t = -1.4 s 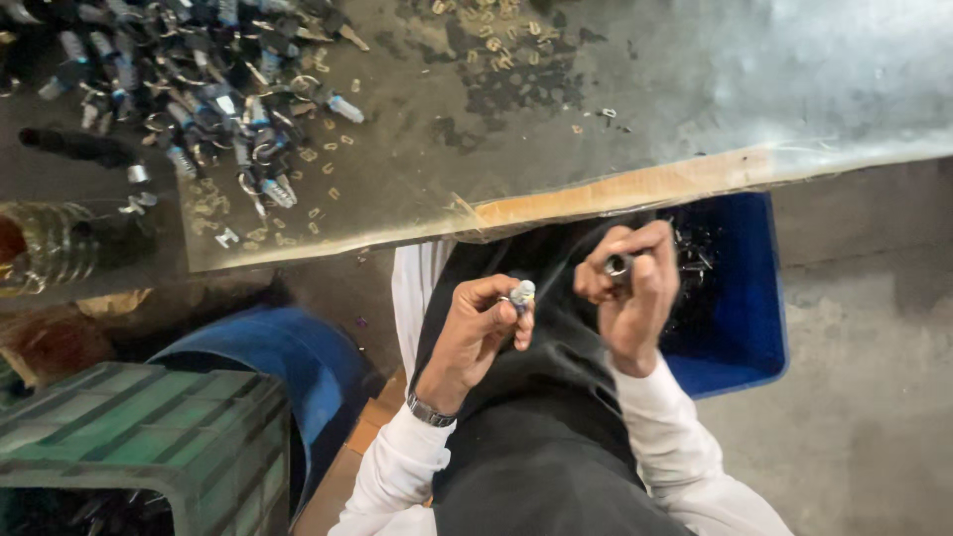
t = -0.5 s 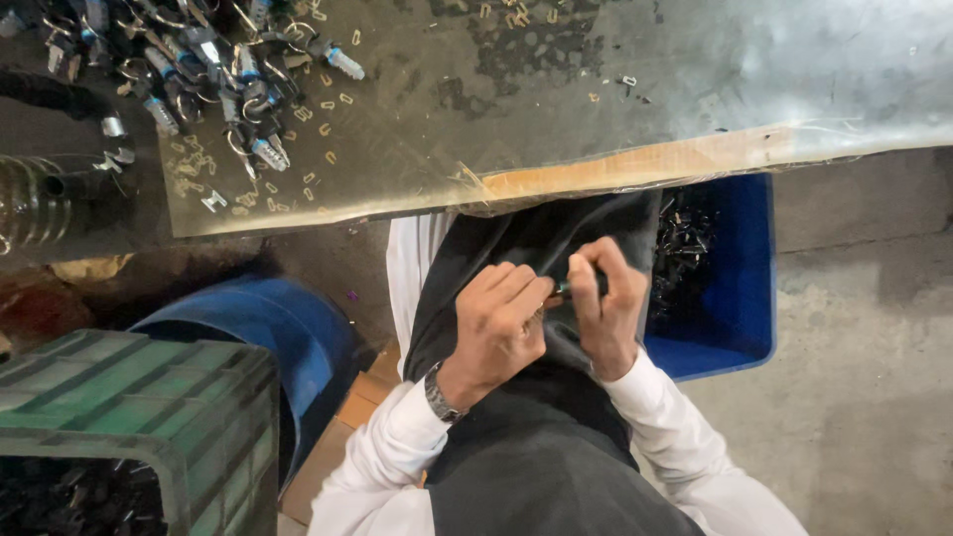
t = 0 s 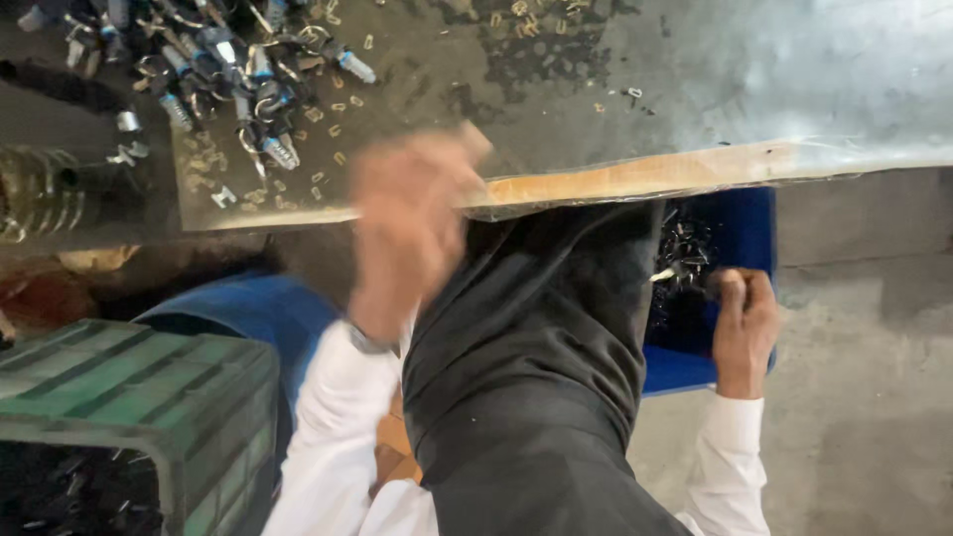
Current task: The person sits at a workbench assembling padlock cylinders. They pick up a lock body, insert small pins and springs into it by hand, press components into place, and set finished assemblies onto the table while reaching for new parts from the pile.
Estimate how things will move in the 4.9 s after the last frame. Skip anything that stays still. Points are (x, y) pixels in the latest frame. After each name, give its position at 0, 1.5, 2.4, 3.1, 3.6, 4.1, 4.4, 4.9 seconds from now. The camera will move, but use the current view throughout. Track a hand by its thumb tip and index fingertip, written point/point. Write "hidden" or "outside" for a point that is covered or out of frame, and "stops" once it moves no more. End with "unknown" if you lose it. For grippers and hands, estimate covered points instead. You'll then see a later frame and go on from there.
silver and blue lock core with keys: (348, 61) (537, 263) (548, 282) (541, 287) (499, 266) (499, 253) (513, 261) (544, 279)
black tubular lock housing: hidden hidden hidden hidden hidden (719, 11) (656, 235) (582, 273)
small brass clip: hidden (521, 59) (532, 277) (532, 281) hidden hidden hidden hidden
left hand: (464, 191)/(474, 148) (525, 153)/(510, 67) (519, 276)/(515, 272) (531, 286)/(527, 274) (505, 270)/(501, 259) (481, 264)/(507, 240) (503, 279)/(523, 275) (538, 290)/(527, 277)
right hand: (727, 277)/(726, 279) (528, 274)/(523, 274) (535, 303)/(557, 291) (533, 311)/(550, 295) unknown

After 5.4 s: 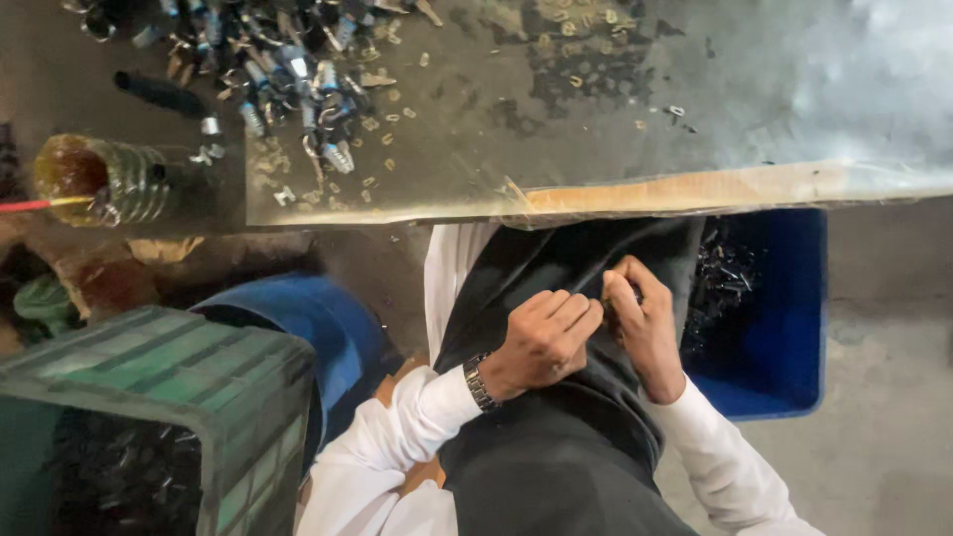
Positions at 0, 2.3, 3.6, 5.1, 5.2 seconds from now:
left hand: (583, 320)/(596, 308) (464, 78)/(430, 5) (581, 253)/(578, 233) (543, 73)/(579, 23) (544, 37)/outside
right hand: (609, 270)/(611, 290) (674, 208)/(685, 188) (646, 271)/(658, 219) (620, 285)/(602, 267) (614, 284)/(598, 266)

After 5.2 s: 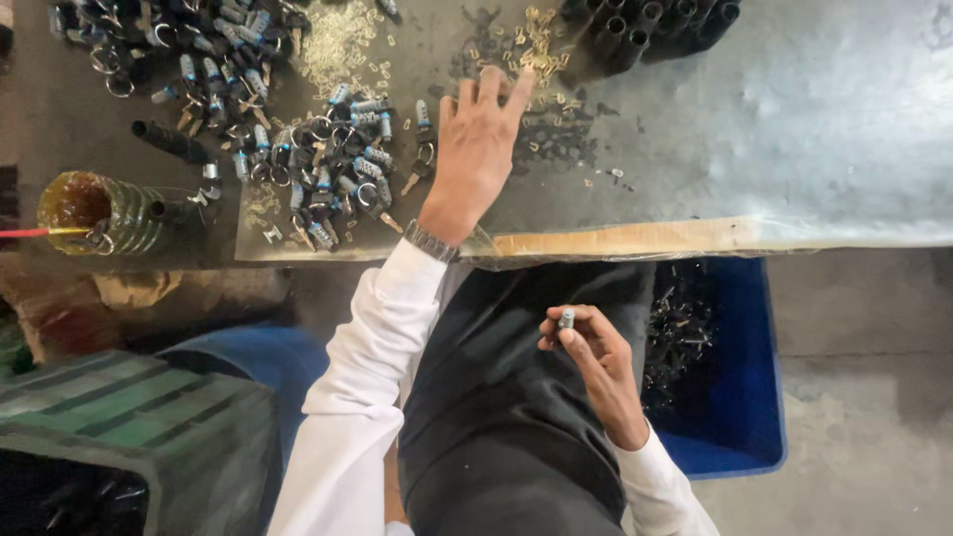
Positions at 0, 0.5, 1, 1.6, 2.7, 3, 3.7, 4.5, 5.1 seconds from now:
silver and blue lock core with keys: (566, 320) (554, 315) (544, 316) (552, 284) (552, 303) (580, 295) (544, 295) (553, 311) (521, 300)
left hand: (501, 120)/(529, 76) (486, 157)/(518, 125) (494, 271)/(493, 244) (502, 294)/(499, 283) (506, 288)/(504, 280) (541, 291)/(539, 283) (482, 322)/(479, 315) (512, 313)/(511, 306) (470, 296)/(471, 294)
right hand: (565, 328)/(552, 313) (552, 327)/(544, 310) (541, 331)/(536, 312) (562, 291)/(545, 289) (562, 305)/(541, 303) (581, 299)/(566, 290) (545, 306)/(533, 295) (553, 316)/(539, 307) (519, 307)/(508, 300)

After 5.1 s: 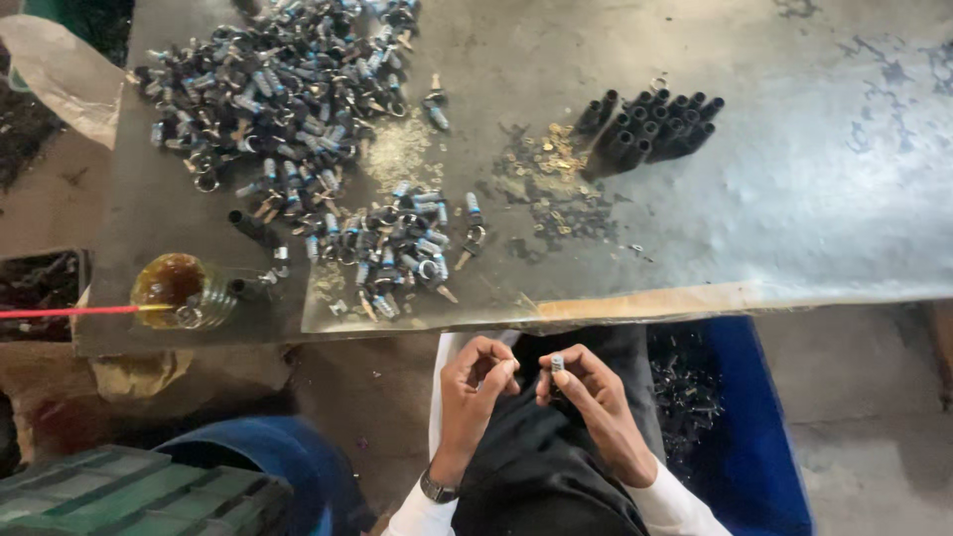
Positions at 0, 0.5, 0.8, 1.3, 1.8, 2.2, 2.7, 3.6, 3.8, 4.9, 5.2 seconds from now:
silver and blue lock core with keys: (557, 365) (512, 359) (555, 345) (609, 345) (585, 360) (570, 361) (560, 362) (557, 366) (536, 367) (548, 377) (568, 379)
small brass clip: (515, 363) hidden hidden hidden (572, 353) (562, 352) (557, 351) hidden hidden hidden hidden
left hand: (508, 364)/(508, 362) (452, 374)/(450, 372) (488, 352)/(488, 352) (573, 352)/(573, 339) (561, 359)/(562, 342) (553, 360)/(550, 348) (552, 357)/(548, 347) (553, 370)/(551, 355) (545, 371)/(541, 360) (544, 385)/(554, 389) (561, 386)/(557, 381)
right hand: (558, 372)/(544, 366) (515, 366)/(502, 362) (557, 358)/(540, 354) (617, 352)/(607, 347) (596, 365)/(593, 365) (581, 365)/(579, 366) (572, 367)/(570, 369) (594, 367)/(591, 349) (653, 184)/(669, 180) (626, 351)/(611, 357) (607, 354)/(606, 361)

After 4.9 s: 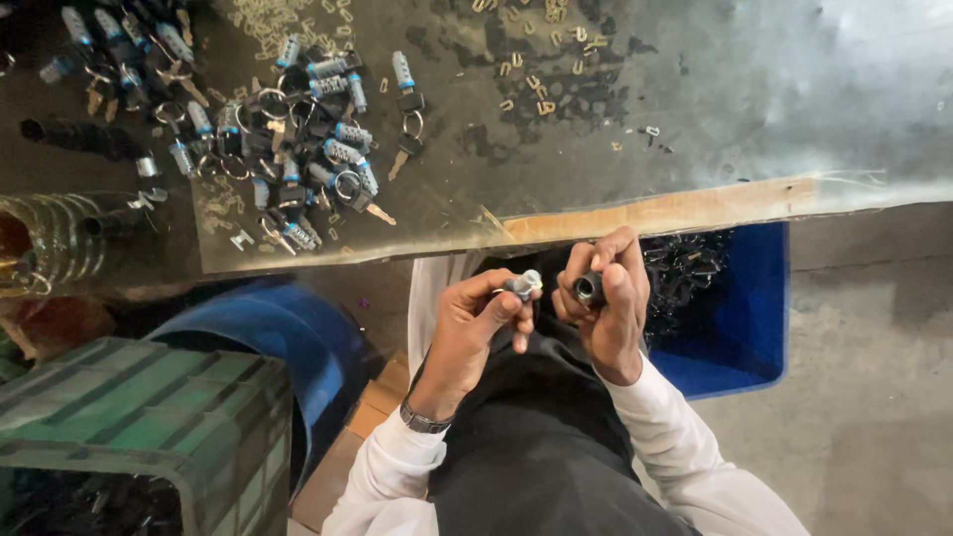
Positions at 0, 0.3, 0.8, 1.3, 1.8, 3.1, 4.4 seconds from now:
silver and blue lock core with keys: (524, 286) (545, 293) (562, 306) hidden hidden hidden hidden
silver and blue lock core with keys: (407, 86) (407, 86) (407, 86) (407, 86) (572, 238) (555, 280) (562, 278)
left hand: (518, 298)/(531, 298) (537, 302)/(532, 295) (540, 324)/(552, 303) (465, 205)/(457, 193) (563, 305)/(556, 274) (523, 290)/(521, 277) (524, 283)/(514, 276)
right hand: (621, 266)/(603, 264) (596, 265)/(596, 268) (583, 281)/(590, 289) (747, 282)/(752, 279) (594, 253)/(541, 260) (555, 294)/(536, 271) (570, 278)/(558, 268)

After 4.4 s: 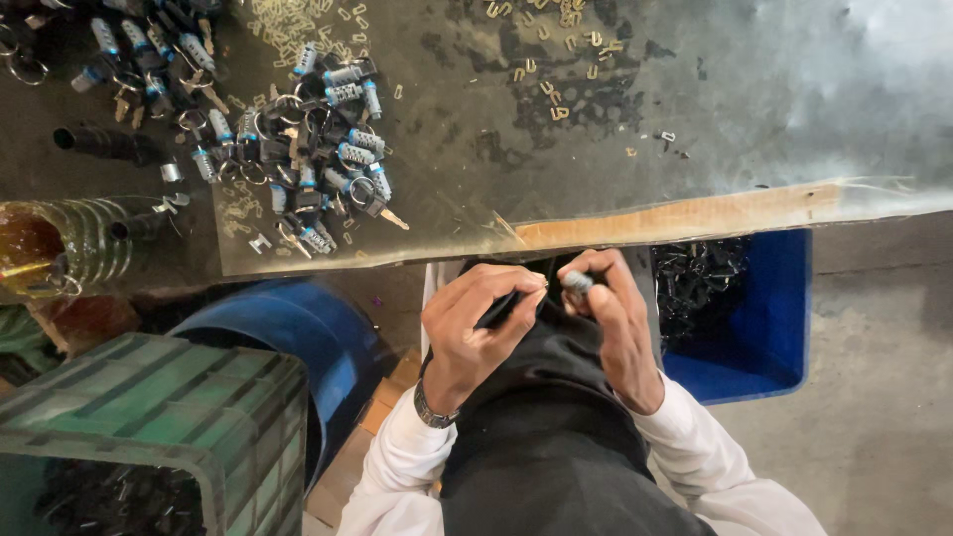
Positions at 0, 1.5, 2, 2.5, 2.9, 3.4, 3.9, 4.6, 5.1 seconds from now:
silver and blue lock core with keys: (575, 283) (520, 319) (516, 288) (533, 283) (550, 296) (571, 303) hidden hidden hidden
black tubular lock housing: hidden hidden outside (665, 223) (635, 291) (609, 297) hidden hidden hidden
left hand: (537, 287)/(527, 281) (524, 328)/(528, 304) (519, 298)/(531, 279) (520, 297)/(547, 266) (541, 307)/(554, 311) (562, 311)/(556, 302) (613, 338)/(625, 310) (385, 148)/(374, 125) (394, 161)/(374, 118)
right hand: (583, 282)/(572, 272) outside outside (703, 229)/(686, 203) (658, 284)/(644, 270) (624, 285)/(621, 274) (638, 288)/(640, 304) (578, 305)/(577, 286) (524, 285)/(526, 265)

